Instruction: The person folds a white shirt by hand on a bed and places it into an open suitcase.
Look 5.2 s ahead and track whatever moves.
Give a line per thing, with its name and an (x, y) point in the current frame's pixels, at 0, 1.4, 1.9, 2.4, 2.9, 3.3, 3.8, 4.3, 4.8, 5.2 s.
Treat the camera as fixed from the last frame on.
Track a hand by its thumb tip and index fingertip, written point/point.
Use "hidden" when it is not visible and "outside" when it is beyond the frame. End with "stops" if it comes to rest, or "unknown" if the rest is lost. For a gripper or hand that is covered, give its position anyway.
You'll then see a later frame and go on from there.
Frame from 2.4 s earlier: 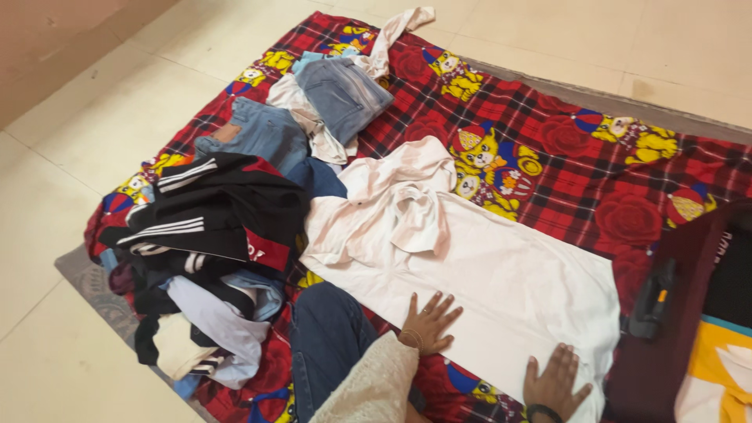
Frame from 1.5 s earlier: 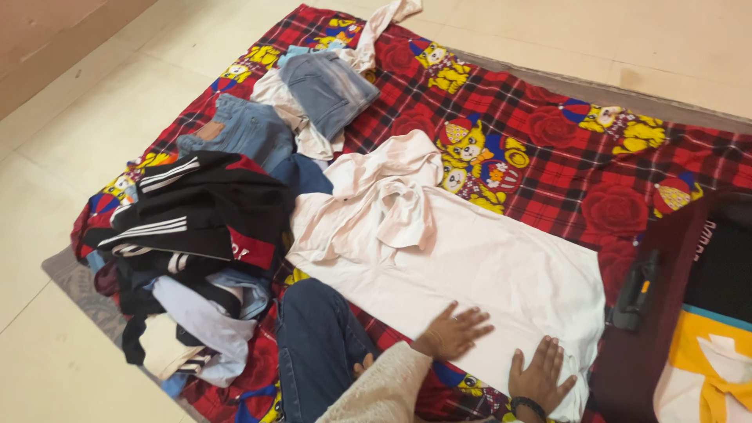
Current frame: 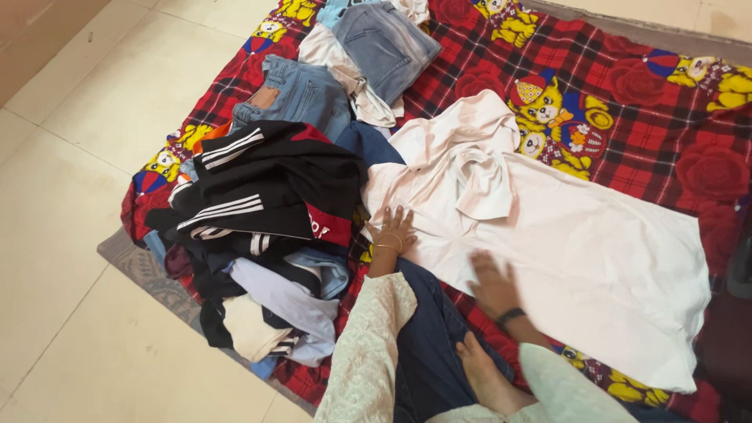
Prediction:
white long-sleeved shirt: (535, 235) (528, 229) (517, 231) (528, 233) (520, 241) (519, 242) (515, 240) (519, 241) (527, 250) (526, 247)
left hand: (413, 239)/(409, 212) (395, 222)/(387, 205) (397, 226)/(389, 211) (396, 223)/(388, 212) (416, 228)/(419, 216) (425, 243)/(430, 235) (425, 244)/(424, 245) (423, 245)/(426, 243) (434, 253)/(436, 249) (438, 258)/(442, 256)
right hand: (470, 283)/(474, 254) (523, 185)/(535, 175) (715, 83)/(711, 82) outside (672, 379)/(669, 361) (674, 346)/(675, 339) (671, 369)/(675, 345) (674, 352)/(686, 336) (646, 328)/(671, 315) (521, 312)/(520, 303)

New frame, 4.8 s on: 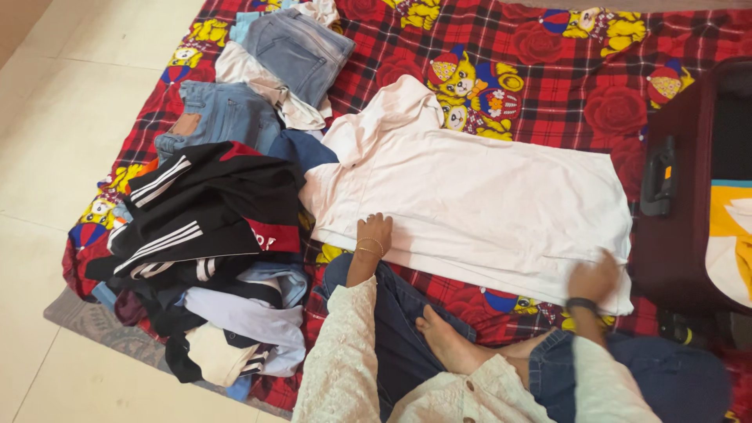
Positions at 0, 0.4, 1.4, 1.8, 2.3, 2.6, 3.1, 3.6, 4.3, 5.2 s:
white long-sleeved shirt: (468, 209) (467, 207) (465, 206) (465, 205) (458, 202) (461, 201) (467, 202) (467, 197) stops
left hand: (384, 229)/(386, 225) (390, 233)/(394, 230) (440, 240)/(444, 212) (481, 256)/(498, 237) (426, 220)/(426, 193) (404, 222)/(411, 202) (361, 231)/(360, 211) (364, 237)/(355, 210) (363, 237)/(354, 207) (361, 235)/(352, 204)
right hand: (578, 259)/(597, 242) (472, 267)/(470, 260) (504, 251)/(531, 229) (507, 251)/(534, 229) (502, 254)/(530, 234) (503, 249)/(531, 227) (501, 240)/(528, 218) (383, 237)/(383, 210) (417, 211)/(426, 187) (415, 212)/(423, 187)

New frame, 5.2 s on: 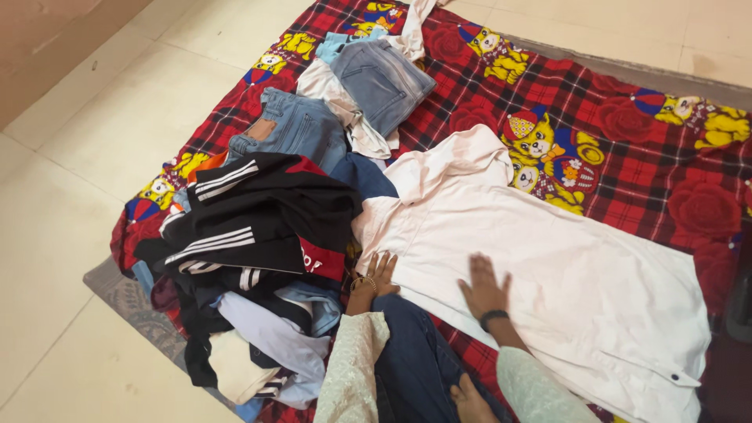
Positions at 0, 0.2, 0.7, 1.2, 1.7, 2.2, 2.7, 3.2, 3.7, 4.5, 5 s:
white long-sleeved shirt: (526, 273) (522, 275) (524, 280) (517, 284) (506, 276) (510, 278) (507, 276) (507, 281) (511, 278) (528, 276) (520, 269)
left hand: (400, 292)/(395, 256) (399, 292)/(394, 257) (483, 315)/(485, 277) (492, 339)/(491, 290) (490, 339)/(487, 289) (522, 352)/(527, 308) (544, 360)/(555, 330) (502, 348)/(501, 312) (478, 341)/(466, 298) (449, 222)/(433, 214) (426, 174)/(414, 169)
right hand: (462, 281)/(474, 255) (511, 295)/(531, 272) (522, 307)/(545, 287) (591, 364)/(616, 340) (526, 354)/(546, 329) (590, 372)/(622, 356) (586, 372)/(619, 356) (588, 368)/(620, 350) (561, 357)/(591, 333) (521, 329)/(542, 304) (520, 331)/(541, 308)

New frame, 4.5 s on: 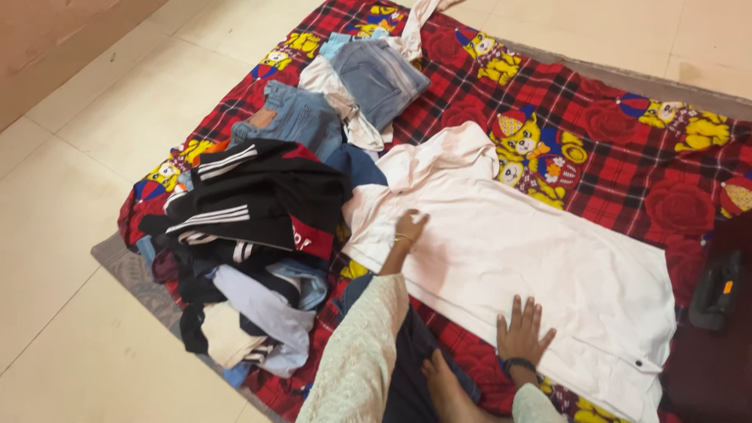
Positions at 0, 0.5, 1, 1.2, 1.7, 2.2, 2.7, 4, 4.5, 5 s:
white long-sleeved shirt: (505, 264) (499, 258) (495, 261) (499, 274) (511, 299) (509, 290) (487, 278) (491, 297) stops
left hand: (433, 212)/(419, 205) (413, 167)/(402, 164) (415, 226)/(410, 198) (463, 347)/(473, 325) outside (393, 257)/(394, 249) (412, 208)/(396, 207) (387, 221)/(373, 213) (382, 195)/(378, 199) (389, 199)/(383, 194)
right hand: (497, 314)/(518, 290) (498, 317)/(517, 295) (492, 304)/(511, 284) (501, 278)/(487, 271) (426, 324)/(432, 295) (541, 327)/(548, 310) (644, 277)/(677, 258) (631, 328)/(645, 321) (588, 341)/(603, 327) (632, 314)/(652, 309)

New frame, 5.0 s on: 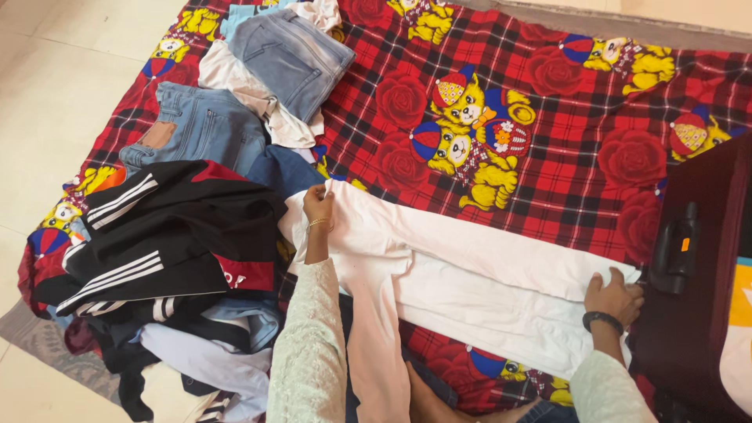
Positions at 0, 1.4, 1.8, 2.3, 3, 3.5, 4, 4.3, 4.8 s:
white long-sleeved shirt: (458, 276) (456, 275) (453, 276) (455, 279) (451, 289) (455, 317) (458, 311) (462, 311) (443, 337)
left hand: (333, 190)/(326, 184) (411, 246)/(403, 214) (436, 248)/(435, 219) (454, 261)/(458, 232) (347, 398)/(322, 377) (409, 419)/(408, 395) (432, 400)/(438, 382) outside outside/(391, 422)
right hand: (596, 276)/(614, 267) (487, 255)/(509, 233) (522, 254)/(553, 237) (555, 272)/(594, 256) (465, 324)/(474, 302) outside/(420, 405) outside outside (476, 421)/(458, 375)

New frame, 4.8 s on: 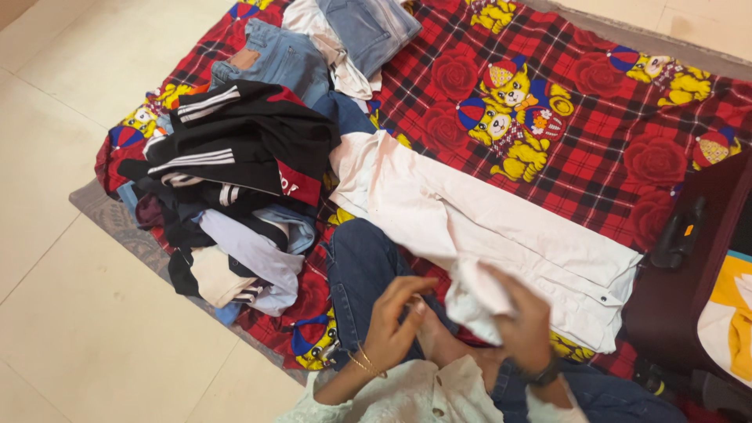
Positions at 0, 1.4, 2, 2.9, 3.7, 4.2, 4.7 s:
left hand: (422, 305)/(428, 285) (395, 157)/(389, 138) (434, 192)/(430, 167) (431, 182)/(414, 151) (476, 221)/(482, 195) (405, 156)/(383, 157) (396, 141)/(395, 144)
right hand: (493, 309)/(487, 266) (618, 266)/(625, 265) (504, 252)/(513, 232) (511, 226)/(531, 210) (520, 230)/(543, 211) (540, 235)/(567, 220) (486, 218)/(504, 197)

